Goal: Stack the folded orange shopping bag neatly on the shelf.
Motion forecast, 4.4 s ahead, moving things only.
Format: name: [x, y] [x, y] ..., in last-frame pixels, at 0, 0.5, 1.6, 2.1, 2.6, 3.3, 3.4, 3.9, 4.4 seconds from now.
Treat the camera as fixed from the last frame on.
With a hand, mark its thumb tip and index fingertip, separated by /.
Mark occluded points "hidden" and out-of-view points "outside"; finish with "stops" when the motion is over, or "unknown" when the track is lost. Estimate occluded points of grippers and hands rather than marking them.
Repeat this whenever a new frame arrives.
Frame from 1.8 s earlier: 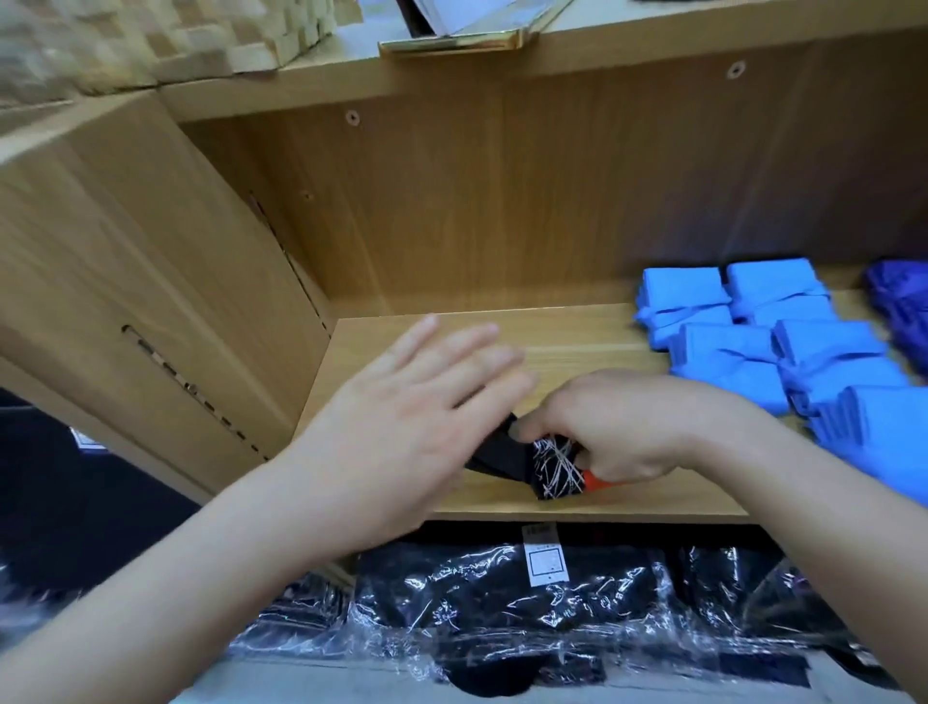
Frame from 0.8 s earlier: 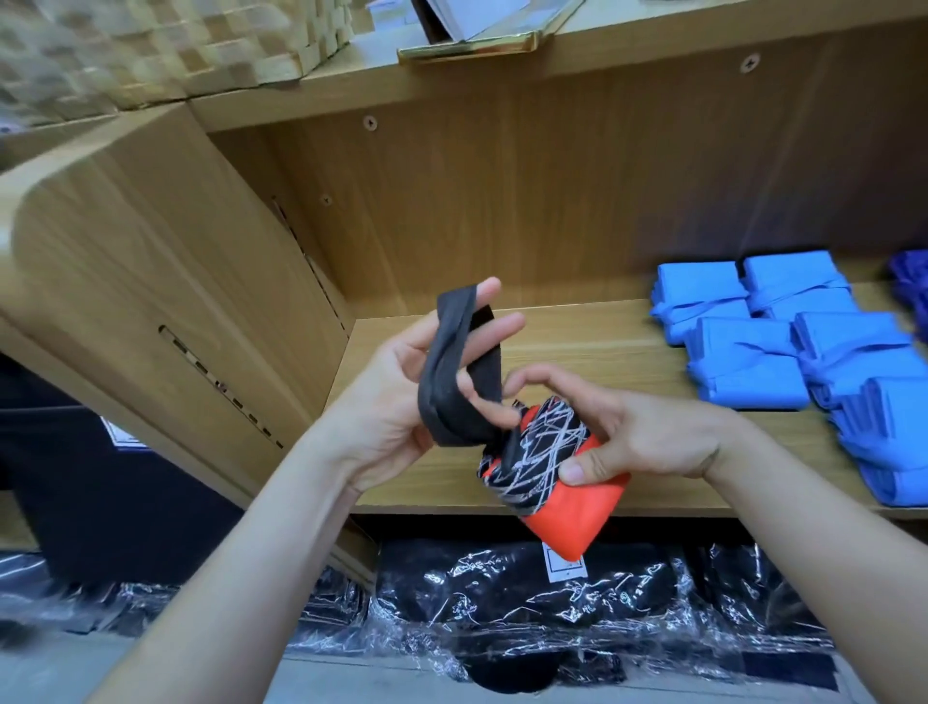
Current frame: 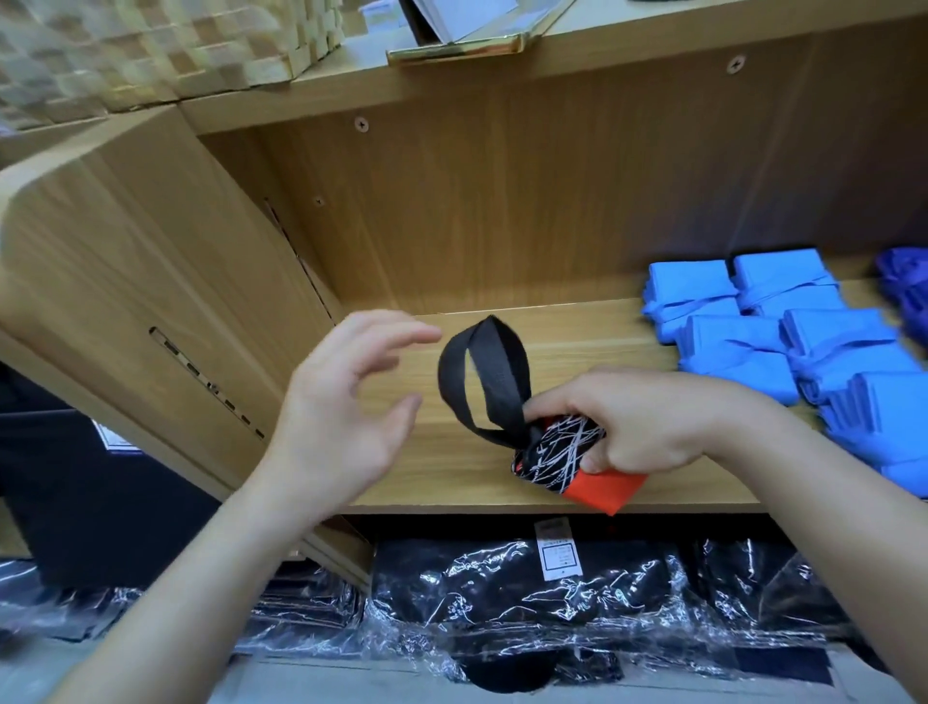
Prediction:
orange shopping bag with black handles: [580, 462] [565, 450] [552, 403] [551, 403] [547, 409] [527, 482] [523, 468] [517, 438] [515, 440]
left hand: [422, 388]/[444, 332] [475, 395]/[463, 430] [561, 449]/[570, 449] [555, 455]/[557, 462] [526, 442]/[484, 419] [510, 453]/[506, 403] [509, 440]/[514, 392] [502, 459]/[517, 354] [501, 411]/[506, 384]
right hand: [576, 457]/[499, 420] [564, 462]/[514, 389] [565, 366]/[586, 354] [562, 359]/[569, 343] [556, 352]/[563, 352] [488, 392]/[497, 405] [481, 388]/[494, 391] [491, 413]/[492, 405] [493, 402]/[503, 408]

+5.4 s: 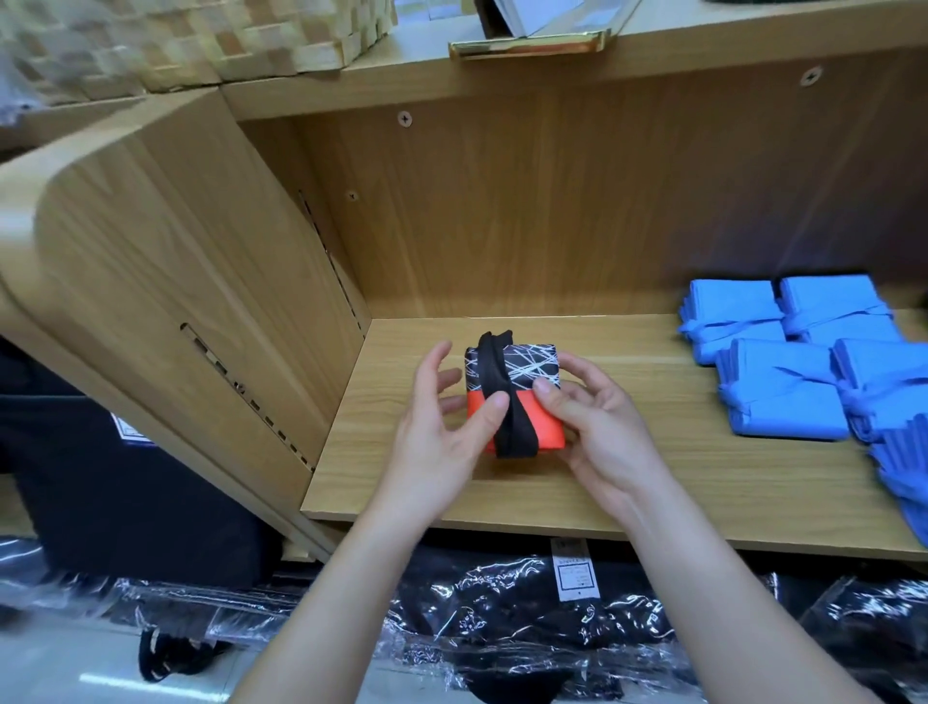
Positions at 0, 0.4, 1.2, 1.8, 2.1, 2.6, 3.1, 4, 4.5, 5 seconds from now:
orange shopping bag with black handles: [513, 396] [476, 426] [451, 367] [579, 328] [588, 327] [572, 322] stops
left hand: [511, 399]/[457, 338] [494, 426]/[467, 379] [433, 382]/[434, 346] [568, 339]/[569, 313] [577, 339]/[580, 310] [562, 337]/[565, 308] [609, 405]/[625, 399] outside outside outside
right hand: [532, 386]/[542, 353] [489, 402]/[460, 376] [450, 347]/[451, 338] [586, 328]/[600, 299] [601, 336]/[604, 302] [608, 346]/[606, 301] [701, 401]/[682, 383] unknown

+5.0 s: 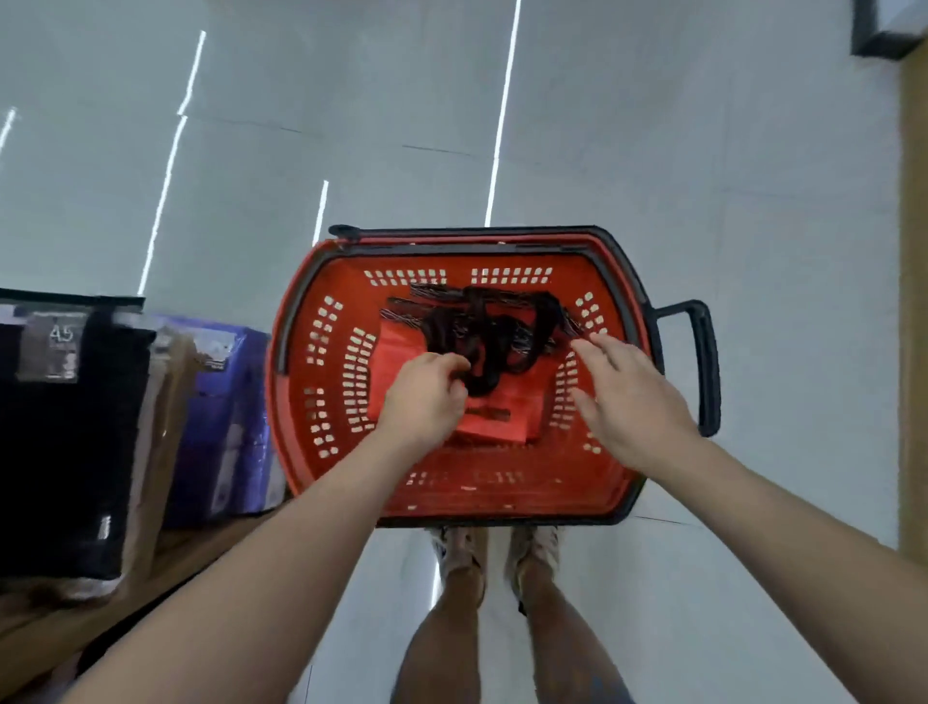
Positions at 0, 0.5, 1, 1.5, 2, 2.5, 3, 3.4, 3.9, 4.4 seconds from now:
orange shopping bag with black handles: [471, 375] [471, 375] [477, 333] [421, 333] [445, 506] hidden hidden hidden hidden hidden
left hand: [453, 383]/[466, 366] [477, 300]/[481, 288] [381, 323]/[411, 221] outside unknown
right hand: [574, 388]/[578, 340] [530, 360]/[515, 286] [573, 295]/[532, 280] [927, 38]/outside unknown

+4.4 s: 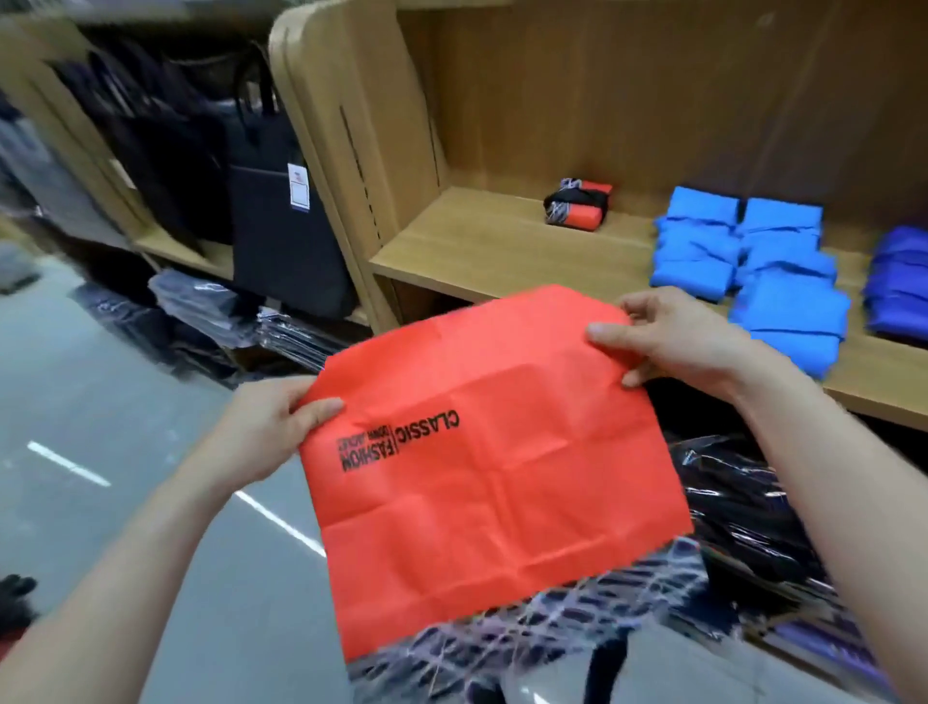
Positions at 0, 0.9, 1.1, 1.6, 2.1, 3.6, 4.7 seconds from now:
orange shopping bag with black handles: [493, 486] [506, 231] [502, 229] [497, 234] [493, 234] [495, 255] [491, 253]
left hand: [339, 399]/[330, 419] [393, 267]/[409, 260] [410, 259]/[401, 253] [414, 250]/[416, 238] [422, 273]/[440, 246] [422, 250]/[420, 228] [414, 246]/[414, 243]
right hand: [583, 329]/[583, 334] [584, 306]/[570, 294] [555, 276]/[591, 290] [561, 282]/[568, 278] [543, 306]/[543, 278] [572, 266]/[597, 265] [560, 272]/[562, 274]

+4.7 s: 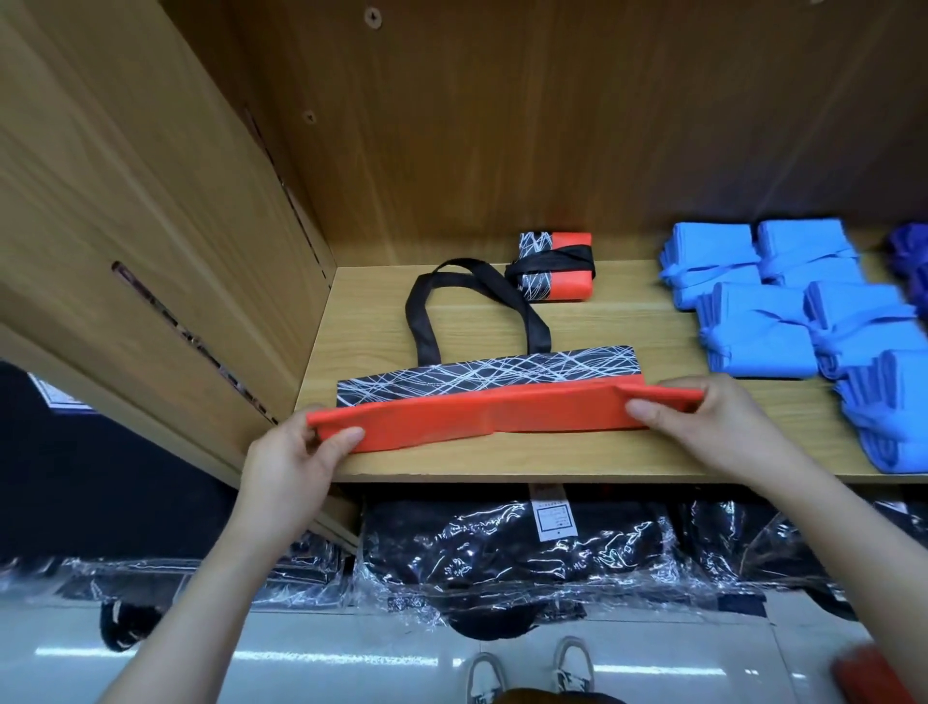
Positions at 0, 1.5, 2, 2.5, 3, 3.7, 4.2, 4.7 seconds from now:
orange shopping bag with black handles: [493, 399] [504, 389] [491, 392] [486, 386] [485, 396] [487, 403] [484, 397] [478, 375]
left hand: [356, 428]/[356, 424] [428, 479]/[479, 404] [386, 457]/[438, 401] [474, 413]/[451, 421] [453, 432]/[441, 407] [451, 497]/[465, 412] [471, 457]/[483, 425] [470, 374]/[444, 355]
right hand: [621, 410]/[628, 414] [579, 330]/[569, 257] [504, 447]/[466, 436] [494, 415]/[508, 389] [486, 392]/[518, 378] [479, 388]/[493, 361] [487, 409]/[483, 364] [483, 345]/[470, 340]

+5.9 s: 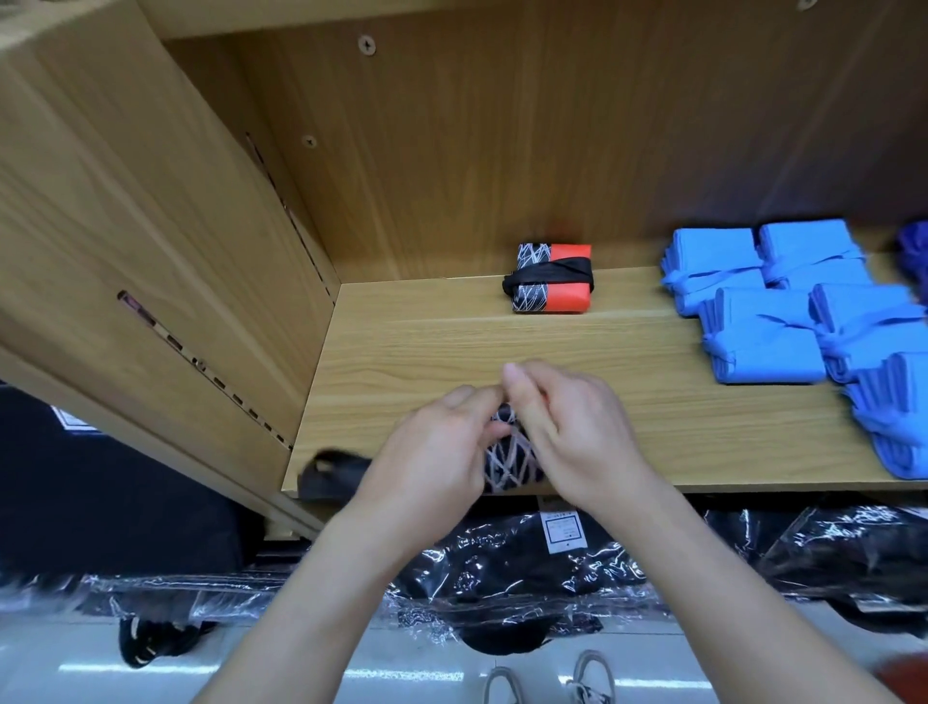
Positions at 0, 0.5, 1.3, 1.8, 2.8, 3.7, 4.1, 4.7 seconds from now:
orange shopping bag with black handles: [510, 450] [516, 444] [581, 400] [519, 427] [598, 449] [539, 461] [547, 431] [572, 441]
left hand: [500, 416]/[510, 395] [500, 427]/[504, 395] [406, 461]/[364, 483] [440, 368]/[428, 249] [427, 428]/[433, 428] [482, 368]/[479, 311] [387, 382]/[387, 340] [472, 392]/[445, 407]
right hand: [510, 370]/[506, 401] [501, 444]/[532, 437] [566, 417]/[587, 380] [513, 442]/[447, 332] [531, 444]/[521, 445] [496, 451]/[449, 391] [505, 413]/[506, 395] [546, 416]/[513, 374]

